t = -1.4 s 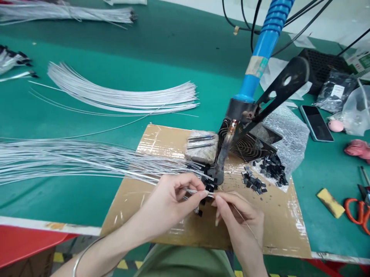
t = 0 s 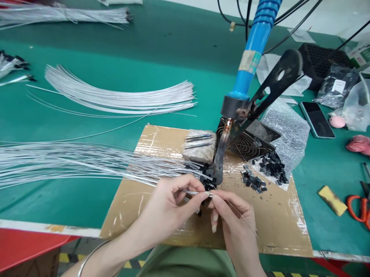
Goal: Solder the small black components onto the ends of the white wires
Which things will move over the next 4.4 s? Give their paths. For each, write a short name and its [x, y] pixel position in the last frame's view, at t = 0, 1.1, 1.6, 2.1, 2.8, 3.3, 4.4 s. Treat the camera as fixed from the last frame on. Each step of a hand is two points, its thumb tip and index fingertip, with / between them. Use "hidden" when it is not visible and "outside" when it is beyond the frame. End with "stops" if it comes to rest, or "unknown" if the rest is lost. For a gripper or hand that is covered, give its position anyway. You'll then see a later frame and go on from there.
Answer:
small bunch of white wires: [124, 175] [123, 175] [123, 177] [123, 181] [125, 185] [125, 185] [127, 188]
right hand: [215, 196]/[209, 196] [215, 195]/[206, 195] [216, 193]/[208, 195] [219, 193]/[209, 190] [215, 195]/[210, 199] [216, 195]/[210, 197] [234, 195]/[219, 196]

